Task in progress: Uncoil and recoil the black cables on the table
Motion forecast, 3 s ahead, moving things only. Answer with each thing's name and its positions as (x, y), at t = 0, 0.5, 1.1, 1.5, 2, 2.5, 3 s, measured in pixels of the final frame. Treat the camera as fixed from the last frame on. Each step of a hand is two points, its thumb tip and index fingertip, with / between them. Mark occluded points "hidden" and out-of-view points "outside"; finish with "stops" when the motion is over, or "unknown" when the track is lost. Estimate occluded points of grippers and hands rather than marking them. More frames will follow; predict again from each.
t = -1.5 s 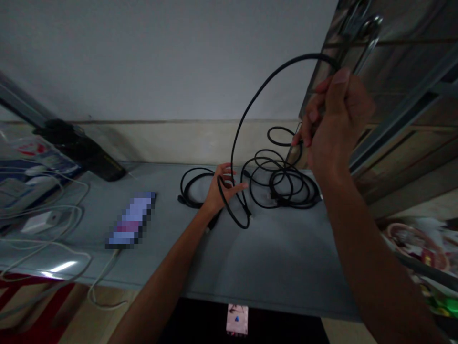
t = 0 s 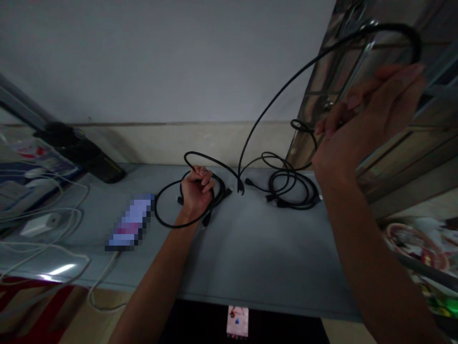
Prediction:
black cable: (225, 167) (244, 167) (233, 173) (197, 177) (189, 177) stops
left hand: (205, 175)/(196, 175) (243, 183)/(244, 184) (236, 177)/(235, 174) (188, 160)/(197, 155) (177, 162)/(185, 156) (183, 162)/(190, 158) (183, 162)/(191, 158)
right hand: (423, 66)/(377, 84) (429, 66)/(390, 83) (413, 58)/(371, 81) (452, 47)/(400, 69) (323, 118)/(324, 129) (281, 158)/(300, 161) (262, 184)/(266, 185)

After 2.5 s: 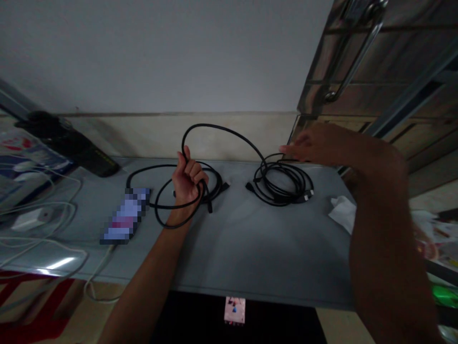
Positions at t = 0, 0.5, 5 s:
right hand: (279, 150)/(299, 154) (259, 177)/(263, 178) unknown

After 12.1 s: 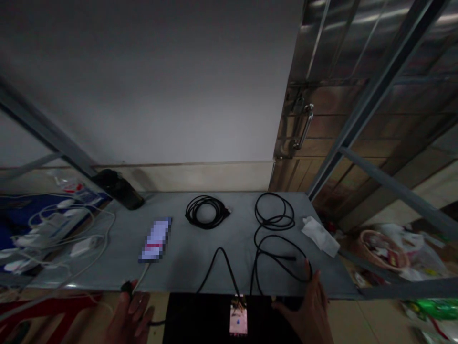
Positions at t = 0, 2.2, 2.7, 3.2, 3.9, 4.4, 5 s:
black cable: hidden (241, 291) (227, 264) (215, 230) (209, 213) (212, 230) (212, 226)

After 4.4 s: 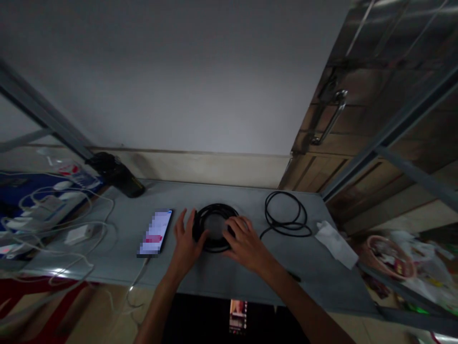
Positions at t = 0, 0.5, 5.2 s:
black cable: (217, 227) (223, 249) (223, 249)
black cable: (286, 215) (286, 215) (314, 275)
left hand: (206, 230)/(197, 211) (211, 243)/(222, 231) (211, 278)/(209, 259)
right hand: (223, 253)/(224, 234) (277, 248)/(277, 230) unknown

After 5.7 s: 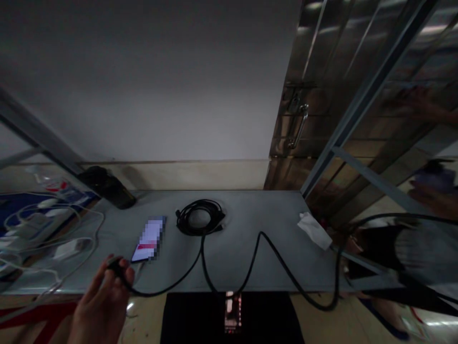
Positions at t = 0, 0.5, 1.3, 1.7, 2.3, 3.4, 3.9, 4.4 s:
black cable: (265, 244) (229, 262) (218, 226) (203, 213) (222, 235) (254, 237) stops
left hand: (118, 270)/(113, 259) (207, 256)/(209, 250) (200, 223)/(199, 215) (188, 211)/(182, 202) (210, 234)/(200, 218) (197, 251)/(195, 243) (197, 254)/(198, 246) (239, 250)/(234, 233)

